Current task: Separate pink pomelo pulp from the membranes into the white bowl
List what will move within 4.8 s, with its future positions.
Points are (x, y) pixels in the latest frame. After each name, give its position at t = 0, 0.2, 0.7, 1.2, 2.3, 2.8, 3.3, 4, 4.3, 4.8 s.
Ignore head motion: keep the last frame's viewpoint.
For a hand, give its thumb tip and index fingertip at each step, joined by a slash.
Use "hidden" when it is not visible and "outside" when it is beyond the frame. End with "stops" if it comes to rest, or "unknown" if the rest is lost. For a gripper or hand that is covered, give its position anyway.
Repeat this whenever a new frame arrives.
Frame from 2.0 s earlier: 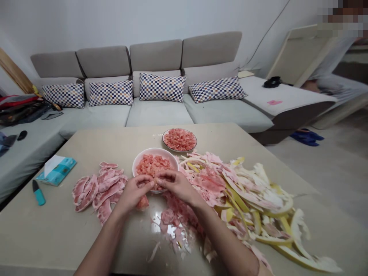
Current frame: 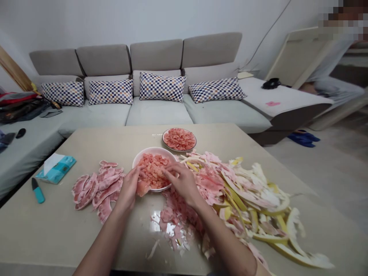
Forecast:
pink pomelo segment: (142, 186) (145, 184) (149, 176) (149, 175) (145, 175) (150, 179) (151, 182) (147, 189) (161, 197) (168, 201)
left hand: (141, 167)/(147, 167) (144, 168)/(148, 167) (146, 171)/(149, 168) (150, 176)/(144, 169) (148, 178)/(141, 169) (154, 184)/(146, 173) (154, 185)/(148, 174) (148, 189)/(150, 186) (160, 198)/(162, 191) (167, 203)/(162, 187)
right hand: (164, 170)/(163, 173) (158, 177)/(153, 170) (154, 180)/(151, 183) (156, 177)/(155, 176) (157, 177)/(152, 176) (159, 181)/(155, 181) (161, 187)/(159, 188) (169, 203)/(166, 210) (176, 208)/(171, 202) (173, 208)/(172, 211)

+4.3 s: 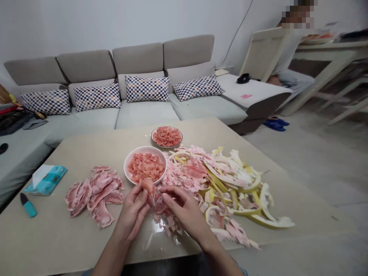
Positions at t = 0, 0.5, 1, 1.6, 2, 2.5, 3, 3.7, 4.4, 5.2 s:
pink pomelo segment: (149, 189) (156, 192) (157, 194) (161, 200) (159, 195) (155, 199) (155, 199) (155, 200) (153, 201) (149, 200)
left hand: (148, 190)/(150, 184) (155, 193)/(151, 181) (160, 198)/(160, 184) (158, 196)/(160, 185) (157, 194)/(158, 181) (151, 190)/(152, 183) (150, 190)/(151, 183) (153, 191)/(156, 188) (147, 188)/(153, 186) (156, 195)/(151, 189)
right hand: (162, 196)/(159, 192) (160, 196)/(160, 200) (158, 198)/(158, 205) (168, 196)/(170, 203) (160, 197)/(160, 195) (161, 195)/(164, 204) (162, 194)/(166, 202) (159, 195)/(160, 201) (159, 197)/(161, 201) (158, 195)/(158, 199)

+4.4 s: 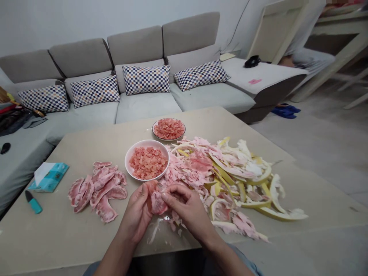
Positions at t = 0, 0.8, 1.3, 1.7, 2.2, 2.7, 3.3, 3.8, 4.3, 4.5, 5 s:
pink pomelo segment: (155, 198) (151, 197) (148, 197) (147, 190) (145, 192) (138, 190) (133, 190) (142, 190) (149, 188) (151, 188) (151, 194)
left hand: (149, 184)/(155, 182) (158, 192)/(153, 185) (154, 190)/(150, 184) (143, 181)/(144, 178) (146, 182)/(148, 179) (133, 176)/(139, 179) (128, 175)/(136, 179) (145, 184)/(146, 177) (150, 189)/(149, 181) (153, 190)/(151, 183) (154, 193)/(153, 187)
right hand: (162, 193)/(163, 197) (161, 192)/(160, 195) (164, 181)/(165, 185) (155, 178)/(151, 175) (148, 191)/(150, 193) (153, 190)/(154, 198) (153, 199)/(157, 207) (164, 204)/(171, 210) (168, 191)/(170, 196) (162, 190)/(157, 182) (158, 194)/(155, 187)

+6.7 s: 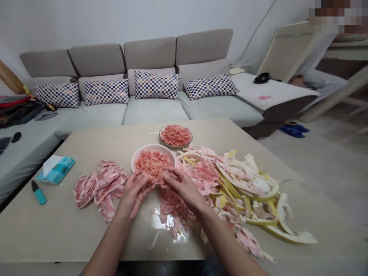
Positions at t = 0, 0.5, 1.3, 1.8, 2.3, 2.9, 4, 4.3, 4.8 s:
pink pomelo segment: (151, 182) (149, 168) (141, 169) (137, 168) (134, 170) (142, 171) (145, 175) stops
left hand: (148, 177)/(146, 172) (153, 167)/(153, 166) (146, 160)/(148, 158) (138, 167)/(137, 162) (135, 167)/(135, 166) (144, 171)/(142, 166) (148, 172)/(149, 169) (148, 170)/(148, 167) (145, 170)/(144, 166)
right hand: (164, 176)/(162, 172) (153, 166)/(152, 164) (165, 161)/(161, 159) (155, 178)/(153, 178) (152, 164)/(149, 164) (152, 169)/(150, 162) (150, 171)/(148, 170) (150, 170)/(150, 171) (157, 164)/(157, 167)

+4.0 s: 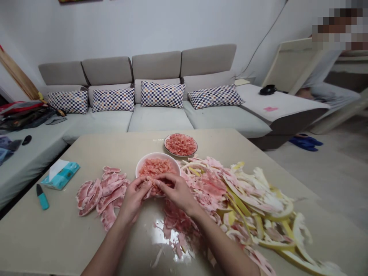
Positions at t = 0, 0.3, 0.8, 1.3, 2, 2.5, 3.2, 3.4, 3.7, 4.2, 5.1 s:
pink pomelo segment: (150, 186) (149, 185) (150, 184) (147, 180) (147, 179) (145, 179) (146, 180) (152, 179) stops
left hand: (153, 182)/(153, 179) (153, 181)/(153, 176) (150, 180)/(149, 176) (153, 178)/(144, 172) (154, 177)/(145, 170) (154, 177)/(145, 170) (150, 175)/(146, 168) (153, 177)/(149, 169) (155, 179)/(154, 173) (152, 179)/(148, 171) (154, 181)/(150, 173)
right hand: (155, 181)/(153, 180) (155, 180)/(155, 181) (162, 174)/(161, 177) (159, 176)/(159, 178) (158, 177)/(158, 179) (162, 174)/(163, 175) (168, 176)/(165, 171) (160, 179)/(158, 169) (159, 178)/(158, 173) (165, 174)/(163, 171) (163, 174)/(163, 175)

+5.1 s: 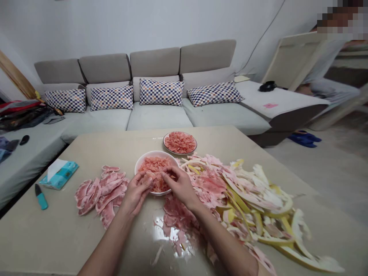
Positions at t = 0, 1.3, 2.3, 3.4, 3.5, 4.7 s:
right hand: (162, 173)/(162, 174) (158, 175)/(160, 176) (157, 177)/(156, 180) (163, 176)/(157, 174) (163, 176)/(157, 173) (156, 179)/(154, 178)

